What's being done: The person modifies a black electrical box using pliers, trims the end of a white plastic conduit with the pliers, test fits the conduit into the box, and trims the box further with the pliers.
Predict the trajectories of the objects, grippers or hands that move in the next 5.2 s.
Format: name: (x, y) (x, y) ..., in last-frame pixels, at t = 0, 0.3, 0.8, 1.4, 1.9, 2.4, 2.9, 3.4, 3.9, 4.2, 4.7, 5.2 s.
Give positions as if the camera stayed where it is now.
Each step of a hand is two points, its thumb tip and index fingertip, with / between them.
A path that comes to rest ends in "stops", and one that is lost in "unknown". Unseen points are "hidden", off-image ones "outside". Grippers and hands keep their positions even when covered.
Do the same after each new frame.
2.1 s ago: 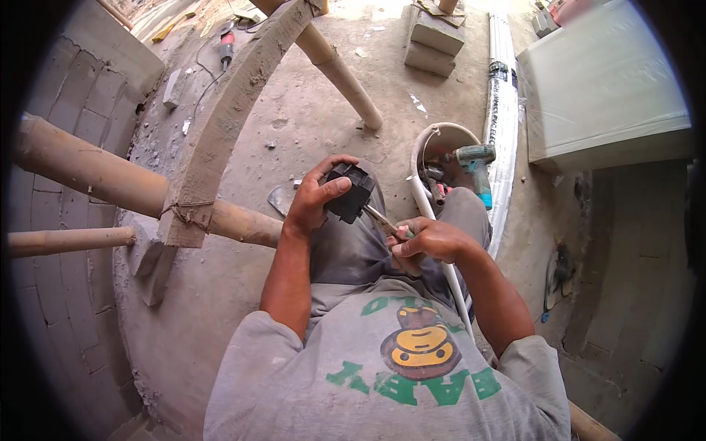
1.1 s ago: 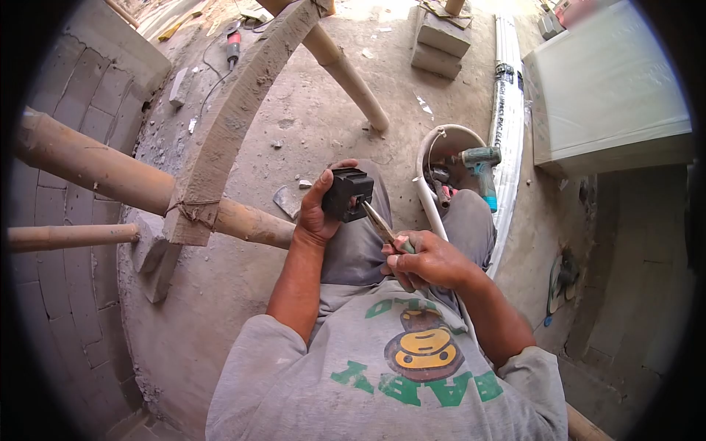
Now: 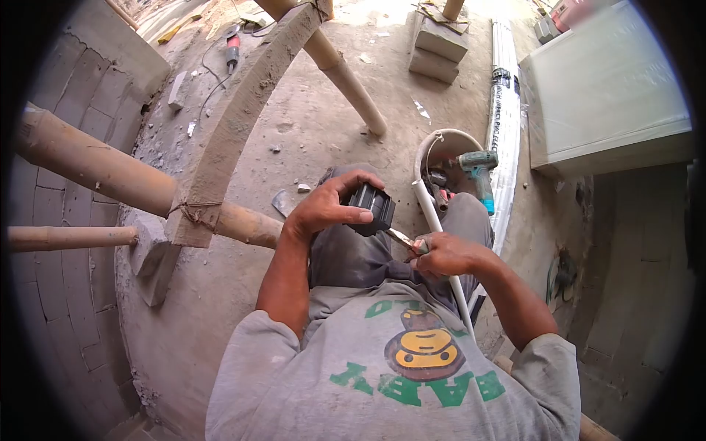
black electrical box: (371, 209) (364, 207) (340, 199) (344, 220) (330, 227) (332, 220) (338, 222) (342, 215) (342, 201) (346, 198) (372, 201) (343, 229)
long-nose pliers: (415, 245) (415, 223) (408, 238) (376, 258) (365, 263) (357, 262) (359, 265) (356, 260) (383, 224) (406, 208) (383, 231) (384, 227)
left hand: (370, 219)/(379, 188) (371, 207)/(366, 202) (334, 199)/(343, 194) (335, 215)/(336, 223) (315, 227)/(315, 229) (325, 215)/(329, 224) (327, 218)/(330, 225) (333, 211)/(336, 212) (349, 188)/(335, 204) (344, 168)/(332, 185) (351, 212)/(345, 195) (337, 218)/(340, 206)
right hand: (413, 262)/(422, 268) (417, 230)/(430, 226) (414, 248)/(420, 241) (377, 280)/(377, 280) (368, 283)/(368, 286) (358, 279)/(356, 279) (357, 283)/(359, 292) (364, 282)/(354, 277) (389, 236)/(399, 228) (413, 219)/(421, 208) (387, 241)/(389, 231) (367, 242)/(376, 220)

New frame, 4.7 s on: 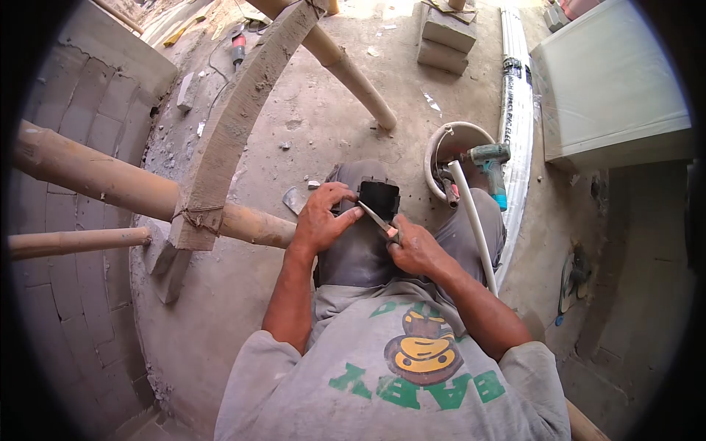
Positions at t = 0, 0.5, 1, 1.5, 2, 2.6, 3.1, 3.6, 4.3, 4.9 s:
black electrical box: (377, 200) (348, 228) (349, 220) (342, 216) (348, 216) (344, 214) (342, 213) (365, 207) (352, 213) (349, 215)
long-nose pliers: (389, 229) (389, 226) (380, 231) (384, 264) (374, 257) (368, 258) (365, 258) (396, 241) (376, 255) (372, 255)
left hand: (355, 210)/(350, 193) (342, 217)/(345, 204) (336, 199)/(338, 215) (337, 191)/(333, 210) (347, 197)/(341, 215) (341, 198)/(335, 218) (342, 201)/(340, 215) (369, 184)/(356, 203) (352, 192)/(343, 214) (353, 198)/(348, 215)
right hand: (393, 240)/(396, 229) (371, 242)/(380, 219) (366, 250)/(370, 245) (390, 294)/(375, 280) (387, 276)/(367, 270) (378, 270)/(361, 268) (378, 279)/(358, 270) (407, 258)/(407, 242) (384, 277)/(369, 267) (386, 276)/(366, 266)

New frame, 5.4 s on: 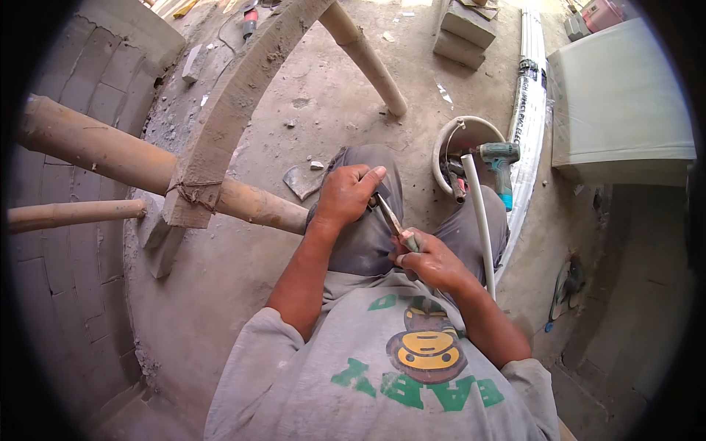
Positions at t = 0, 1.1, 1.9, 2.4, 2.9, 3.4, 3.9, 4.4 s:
long-nose pliers: (400, 234) (387, 247) (400, 247) (392, 247) (392, 245) (406, 240) (395, 247) (395, 245)
left hand: (382, 171)/(367, 193) (369, 185)/(362, 203) (380, 178)/(369, 199) (375, 182)/(368, 202) (374, 182)/(359, 202) (385, 175)/(369, 196) (377, 181)/(364, 203) (377, 181)/(365, 202)
right hand: (402, 262)/(398, 249) (395, 269)/(378, 261) (404, 275)/(397, 269) (399, 271)/(390, 267) (395, 269)/(388, 262) (409, 265)/(407, 253) (396, 272)/(390, 265) (397, 266)/(389, 261)

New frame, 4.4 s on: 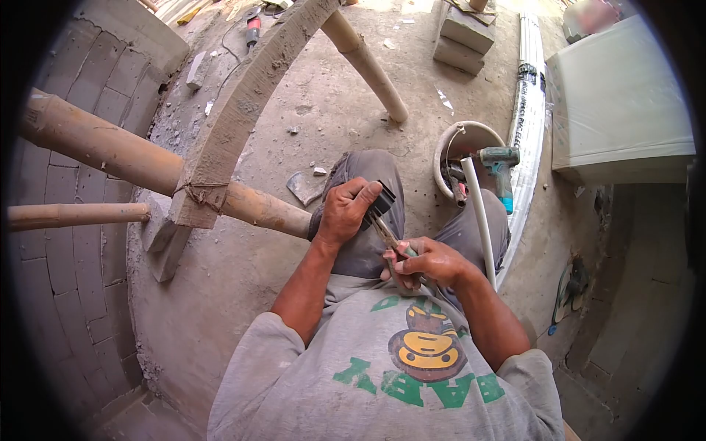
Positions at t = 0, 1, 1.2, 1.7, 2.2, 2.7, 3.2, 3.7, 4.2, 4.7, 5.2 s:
black electrical box: (377, 202) (384, 204) (382, 202) (382, 201) (379, 199) (379, 200) (377, 193) (372, 186) (364, 184) (371, 184) (373, 200)
left hand: (378, 185)/(367, 205) (392, 182)/(377, 201) (390, 183)/(375, 202) (384, 187)/(368, 207) (380, 183)/(367, 204) (382, 183)/(370, 201) (381, 179)/(374, 192) (391, 200)/(378, 200) (384, 204)/(374, 203) (376, 187)/(368, 188) (373, 182)/(367, 197)

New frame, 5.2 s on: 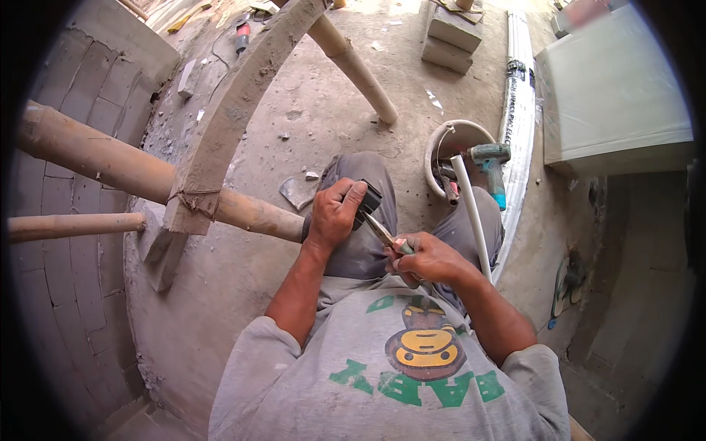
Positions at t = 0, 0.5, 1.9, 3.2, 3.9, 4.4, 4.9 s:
long-nose pliers: (395, 244) (386, 247) (396, 246) (409, 241) (411, 239) (410, 218) (384, 194)
left hand: (362, 184)/(357, 198) (364, 189)/(361, 202) (372, 184)/(363, 199) (374, 183)/(367, 198) (364, 204)/(363, 194) (363, 208)/(359, 193) (353, 212)/(357, 205)
right hand: (397, 265)/(392, 261) (393, 270)/(383, 266) (396, 266)/(392, 267) (417, 257)/(417, 245) (414, 255)/(415, 247) (400, 226)/(403, 222) (368, 199)/(377, 207)

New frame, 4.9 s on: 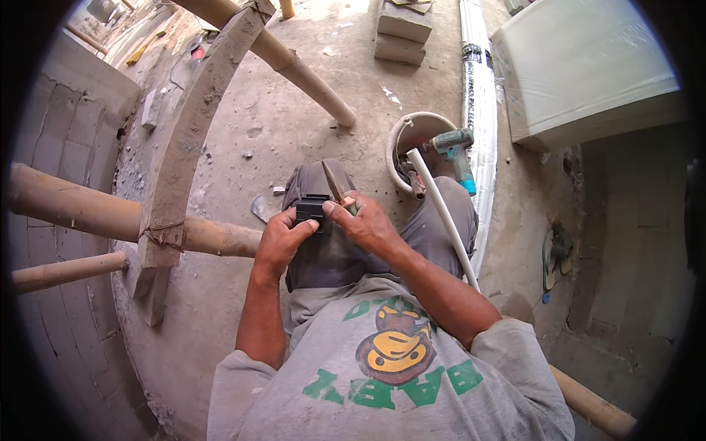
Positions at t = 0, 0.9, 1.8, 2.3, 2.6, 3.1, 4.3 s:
black electrical box: (312, 212) (315, 212) (325, 214) stops
long-nose pliers: (343, 200) (350, 191) (365, 235) (357, 257) (360, 239) (366, 236) (360, 244)
left hand: (314, 223)/(319, 215) (318, 209)/(325, 207) (321, 198)/(315, 218) (322, 208)/(319, 223) (320, 191)/(318, 208) (327, 188)/(321, 208) (327, 197)/(318, 216)
right hand: (327, 207)/(340, 213) (341, 205)/(346, 204) (373, 253)/(370, 252) (361, 280)/(355, 277) (363, 258)/(363, 254) (368, 254)/(373, 246) (365, 268)/(365, 268)

